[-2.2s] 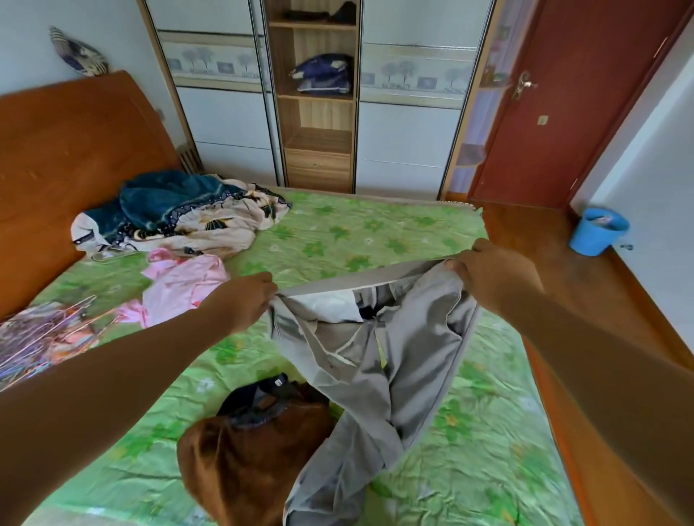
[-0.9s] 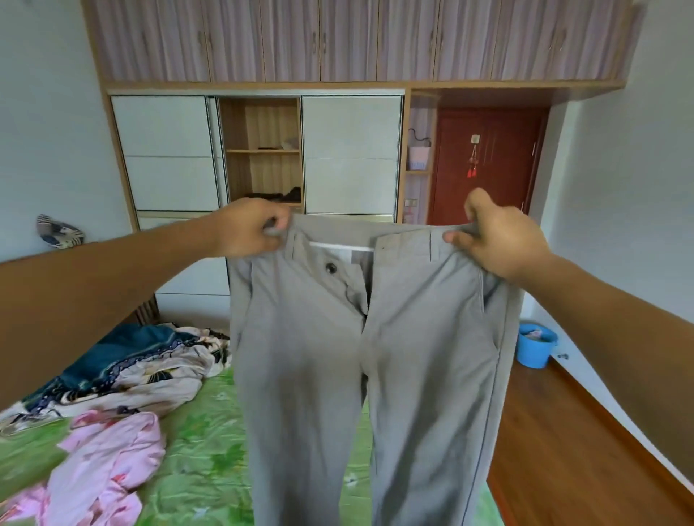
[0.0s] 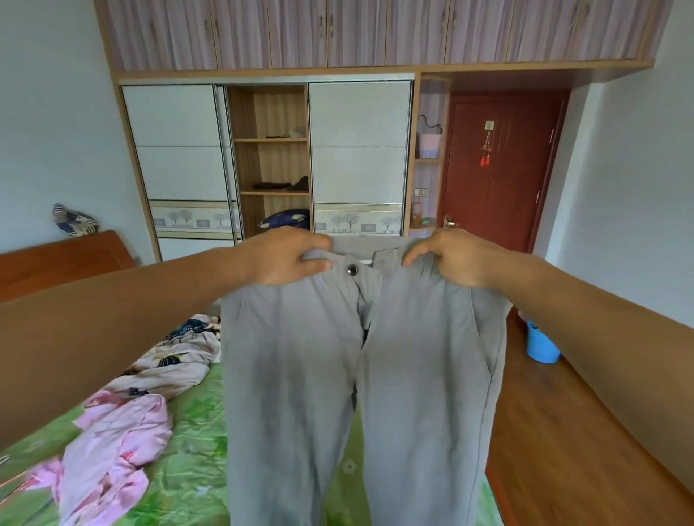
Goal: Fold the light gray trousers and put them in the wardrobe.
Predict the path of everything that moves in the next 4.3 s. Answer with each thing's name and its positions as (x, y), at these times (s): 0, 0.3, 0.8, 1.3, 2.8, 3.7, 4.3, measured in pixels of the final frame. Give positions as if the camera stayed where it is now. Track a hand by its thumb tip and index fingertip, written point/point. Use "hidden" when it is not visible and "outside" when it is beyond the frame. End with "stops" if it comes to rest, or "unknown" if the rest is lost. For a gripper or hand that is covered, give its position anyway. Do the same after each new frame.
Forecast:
light gray trousers: (363, 374) (367, 377) (364, 389) (369, 407) (374, 420) (308, 408) (310, 376)
left hand: (329, 263)/(327, 261) (311, 263)/(329, 275) (351, 294)/(365, 269) (372, 341)/(378, 293) (316, 359)/(306, 350) (282, 315)/(273, 311) (266, 266)/(259, 270)
right hand: (448, 257)/(404, 263) (432, 263)/(385, 264) (399, 288)/(376, 283) (380, 315)/(371, 313) (400, 321)/(400, 319) (372, 342)/(376, 349) (370, 251)/(362, 267)

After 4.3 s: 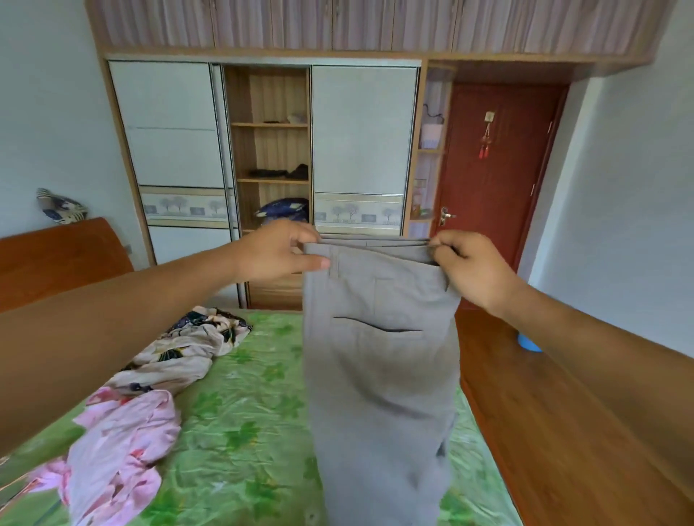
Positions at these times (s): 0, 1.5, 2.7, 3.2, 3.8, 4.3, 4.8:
light gray trousers: (382, 380) (497, 289) (477, 290) (441, 300) (409, 297) (420, 292) (433, 297)
left hand: (329, 265)/(321, 270) (435, 180)/(423, 169) (467, 193)/(464, 187) (460, 182)/(454, 174) (418, 174)/(412, 167) (426, 166)/(422, 158) (442, 170)/(442, 163)
right hand: (436, 250)/(433, 268) (542, 185)/(552, 181) (511, 265)/(495, 246) (485, 335)/(476, 321) (473, 308)/(461, 303) (480, 316)/(473, 303) (466, 249)/(456, 225)

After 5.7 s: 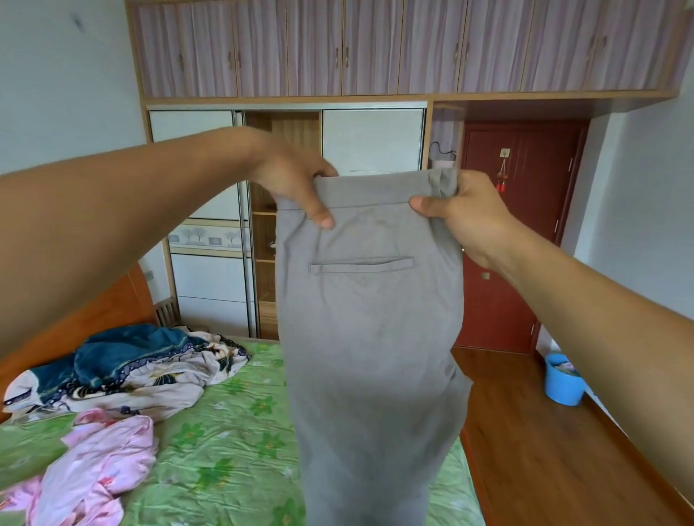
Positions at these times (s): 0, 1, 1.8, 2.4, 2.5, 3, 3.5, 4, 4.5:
light gray trousers: (374, 342) (387, 395) (364, 513) outside outside outside outside outside outside
left hand: (334, 228)/(341, 210) (343, 291)/(343, 283) (333, 422)/(336, 410) outside outside outside outside outside outside
right hand: (414, 206)/(409, 193) (428, 298)/(433, 300) (391, 425)/(396, 418) outside outside outside outside outside outside

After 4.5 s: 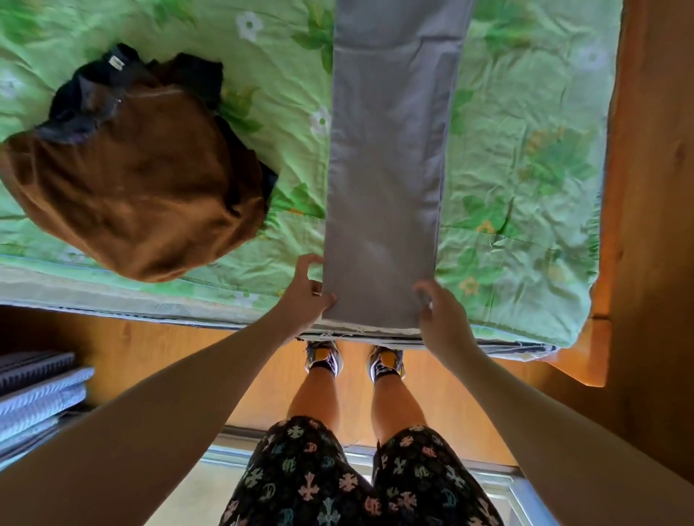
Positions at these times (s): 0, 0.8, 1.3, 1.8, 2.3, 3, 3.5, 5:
light gray trousers: (390, 146) (402, 68) (403, 98) (399, 118) (403, 124) (406, 69) (405, 107) (408, 118)
left hand: (332, 299)/(329, 270) (350, 174)/(338, 156) (343, 188)/(346, 179) (359, 201)/(355, 190) (357, 198)/(360, 194) (357, 179)/(356, 170) (353, 220)/(345, 203) outside
right hand: (430, 311)/(415, 295) (410, 160)/(426, 163) (412, 180)/(410, 183) (417, 213)/(416, 209) (422, 208)/(418, 202) (428, 165)/(427, 160) (430, 215)/(443, 196) outside

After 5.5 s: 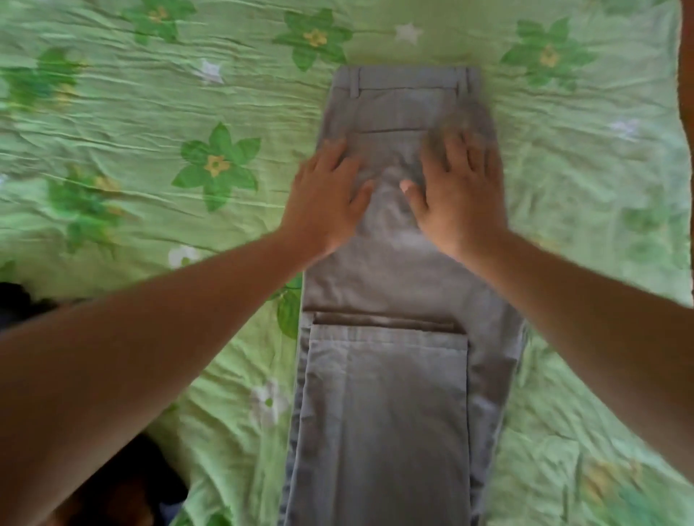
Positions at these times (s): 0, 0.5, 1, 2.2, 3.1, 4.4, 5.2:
light gray trousers: (399, 309) (397, 315) (393, 312) (396, 289) (396, 351) (398, 336) (404, 332)
left hand: (370, 184)/(356, 159) (338, 353)/(324, 327) (313, 339)/(322, 326) outside (313, 404)/(329, 371) (324, 220)/(331, 171) (345, 157)/(346, 137)
right hand: (408, 183)/(431, 149) (431, 358)/(465, 312) (446, 336)/(445, 336) outside (433, 410)/(425, 386) (446, 193)/(438, 169) (433, 147)/(430, 134)

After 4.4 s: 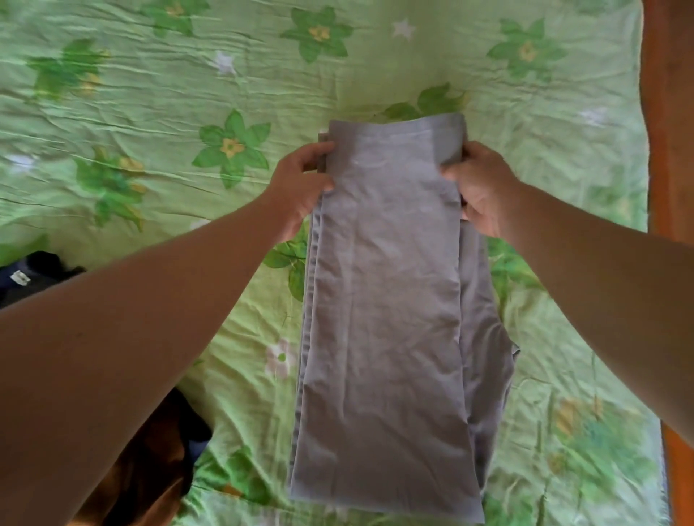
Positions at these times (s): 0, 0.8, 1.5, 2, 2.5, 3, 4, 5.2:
light gray trousers: (395, 314) (398, 306) (395, 314) (396, 313) (397, 321) (397, 332) (397, 302) (399, 315)
left hand: (330, 196)/(335, 153) (349, 139)/(349, 121) (320, 169)/(317, 149) (307, 394)/(308, 379) (305, 454)/(297, 441) (294, 466)/(287, 490) (298, 402)/(302, 398) (319, 351)/(326, 350)
right hand: (437, 172)/(431, 150) (426, 130)/(423, 120) (436, 143)/(442, 129) (437, 391)/(437, 387) (451, 458)/(458, 481) (456, 485)/(467, 516) (490, 424)/(485, 393) (443, 380)/(438, 384)

